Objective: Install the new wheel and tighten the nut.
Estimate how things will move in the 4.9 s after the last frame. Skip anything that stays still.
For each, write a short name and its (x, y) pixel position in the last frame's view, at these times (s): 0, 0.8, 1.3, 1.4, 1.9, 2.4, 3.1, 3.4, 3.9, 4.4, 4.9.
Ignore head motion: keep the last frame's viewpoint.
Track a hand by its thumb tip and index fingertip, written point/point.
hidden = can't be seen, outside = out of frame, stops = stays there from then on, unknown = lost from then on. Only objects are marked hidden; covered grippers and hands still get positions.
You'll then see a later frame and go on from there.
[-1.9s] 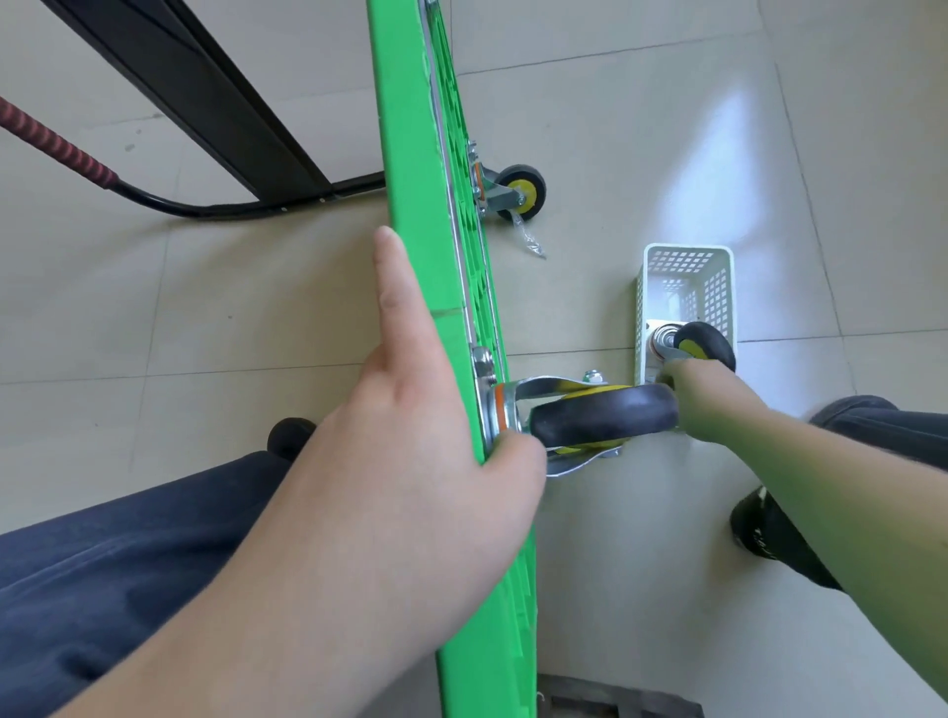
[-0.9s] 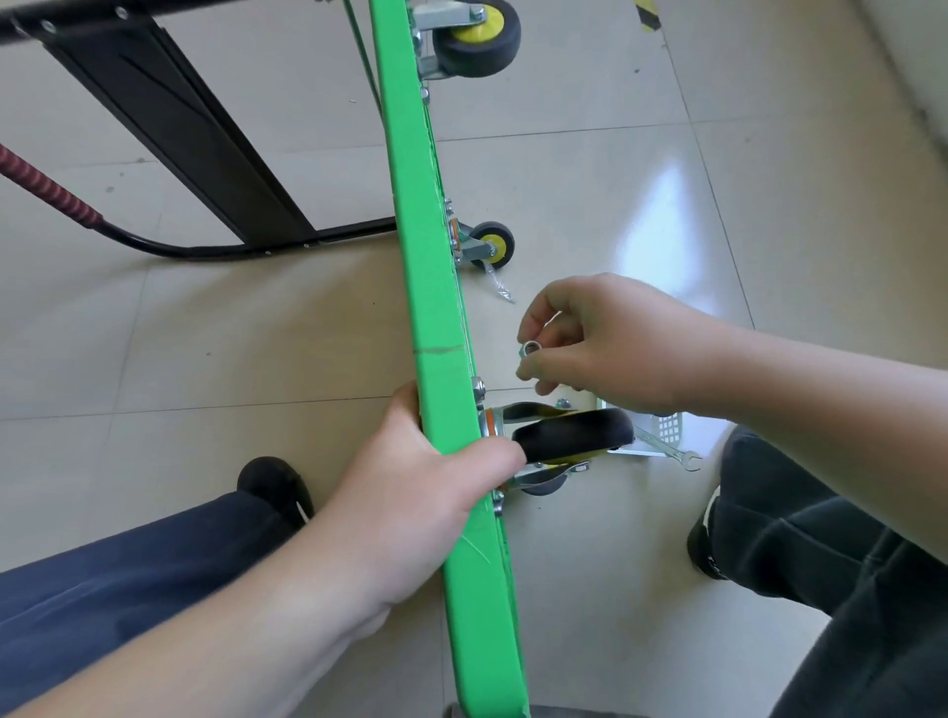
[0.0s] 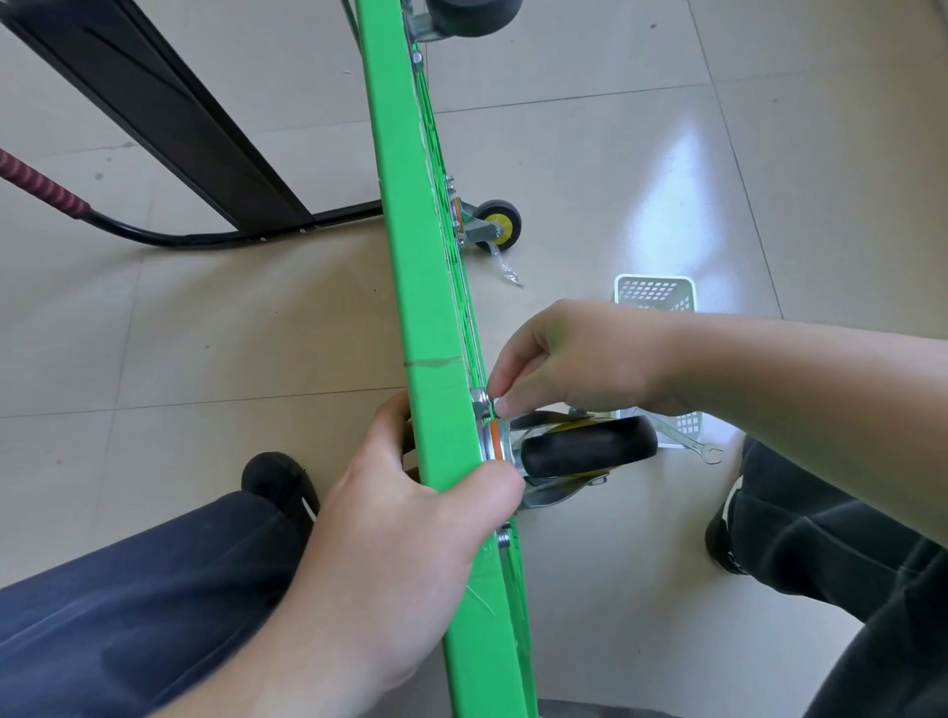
right hand: (492, 408)/(499, 402) (485, 403)/(496, 408) (483, 397)/(497, 403) (492, 411)/(497, 411) (477, 389)/(515, 415) (483, 408)/(500, 412) (477, 390)/(501, 409) (480, 380)/(486, 395) (474, 365)/(489, 399) (476, 390)/(497, 407) (480, 396)/(495, 405)

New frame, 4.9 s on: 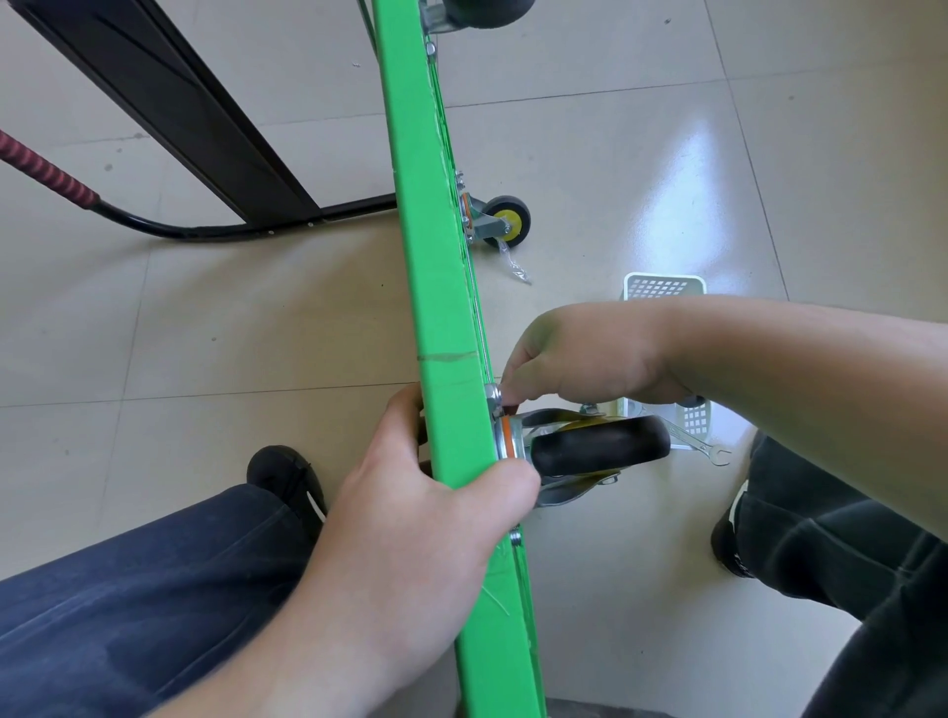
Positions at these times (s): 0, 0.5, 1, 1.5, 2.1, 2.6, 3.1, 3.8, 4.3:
right hand: (490, 392)/(505, 402) (488, 397)/(503, 399) (489, 398)/(504, 406) (488, 404)/(506, 415) (490, 400)/(501, 407) (495, 398)/(495, 388) (505, 397)/(514, 414) (493, 396)/(494, 399) (679, 382)/(684, 397)

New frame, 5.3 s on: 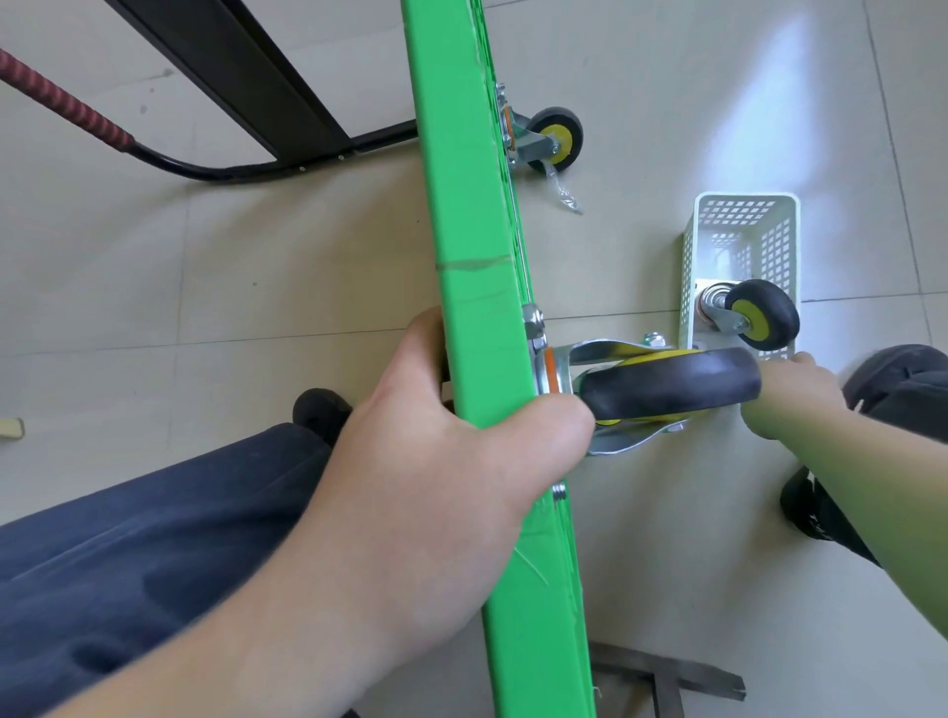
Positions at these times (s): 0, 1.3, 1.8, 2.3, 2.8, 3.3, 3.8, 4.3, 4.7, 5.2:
silver open-ended wrench: hidden (825, 138) outside (649, 134) (616, 122) (586, 175) (546, 184) (546, 209) (560, 243) (581, 314)
left hand: (567, 423)/(548, 365) (591, 376)/(547, 333) (579, 400)/(548, 333) (573, 396)/(549, 328) (576, 397)/(545, 318) (585, 403)/(554, 322) (584, 399)/(552, 299) (595, 402)/(540, 303) (576, 406)/(556, 322) (577, 403)/(550, 326)
right hand: (782, 396)/(773, 374) (879, 122)/(861, 136) outside (668, 87)/(615, 114) (599, 132)/(573, 113) (577, 152)/(560, 145) (515, 173)/(532, 157) (529, 195)/(539, 190) (550, 221)/(556, 231) (577, 303)/(580, 330)

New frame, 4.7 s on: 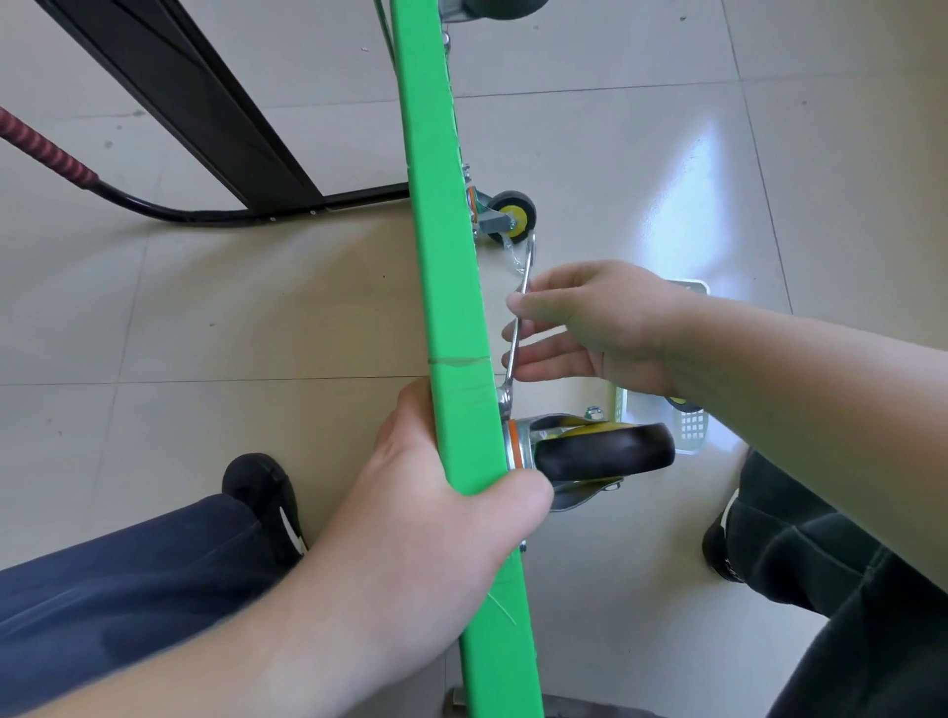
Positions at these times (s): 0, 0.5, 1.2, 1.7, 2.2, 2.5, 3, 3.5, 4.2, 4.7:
silver open-ended wrench: (517, 326) (532, 383) (507, 272) (498, 286) (499, 291) (518, 316) (537, 359) (508, 269) (492, 279) (503, 292)
right hand: (509, 309)/(514, 316) (530, 374)/(532, 400) (498, 268)/(507, 254) (490, 286)/(502, 273) (495, 303)/(508, 281) (510, 294)/(521, 304) (534, 344)/(539, 358) (501, 258)/(505, 252) (486, 289)/(493, 277) (493, 341)/(514, 308)

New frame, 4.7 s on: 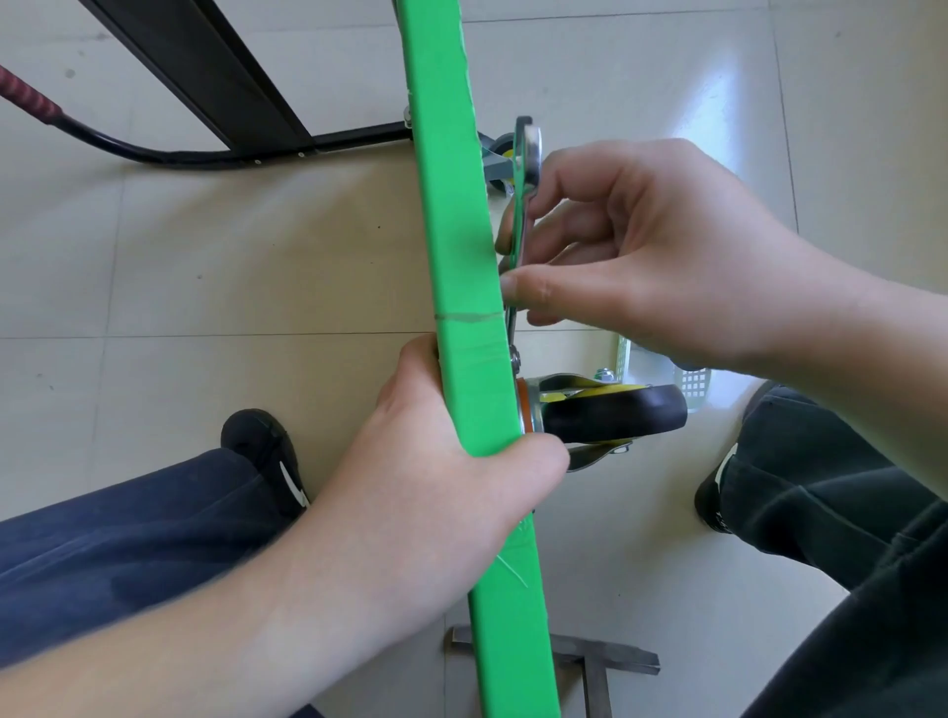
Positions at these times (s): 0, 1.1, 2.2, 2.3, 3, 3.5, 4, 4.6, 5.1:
silver open-ended wrench: (517, 241) (534, 299) (519, 218) (515, 221) (513, 249) (524, 288) (534, 321) (512, 223) (513, 232)
left hand: (550, 436)/(517, 370) (548, 438)/(520, 365) (553, 444)/(524, 376) (556, 434)/(521, 373) (563, 445)/(513, 347) (566, 435)/(517, 359) (545, 441)/(517, 373) (547, 433)/(518, 369) (549, 434)/(516, 364)
right hand: (505, 296)/(529, 259) (527, 281)/(539, 302) (510, 225)/(523, 212) (508, 227)/(520, 216) (505, 238)/(518, 240) (514, 272)/(528, 287) (531, 309)/(535, 321) (504, 217)/(518, 212) (506, 261)/(527, 244)

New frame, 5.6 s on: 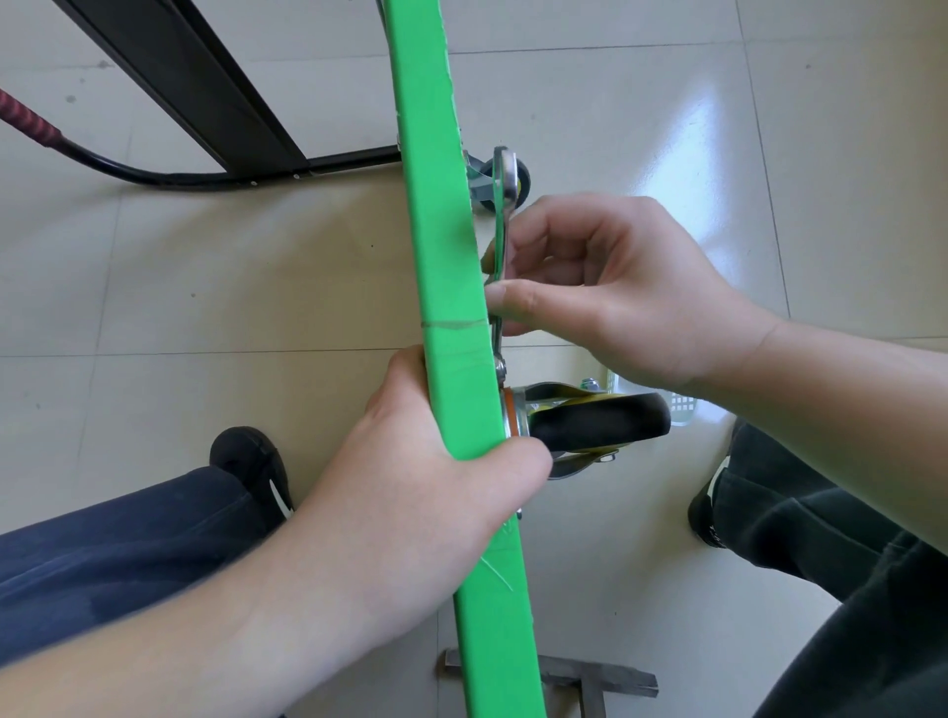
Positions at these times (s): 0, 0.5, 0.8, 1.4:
silver open-ended wrench: (499, 264) (507, 297) (519, 336) (507, 233)
left hand: (529, 443)/(505, 378) (557, 434)/(502, 357) (549, 446)/(499, 346) (533, 442)/(503, 384)
right hand: (497, 297)/(506, 282) (496, 280)/(503, 300) (508, 326)/(512, 338) (500, 220)/(510, 233)

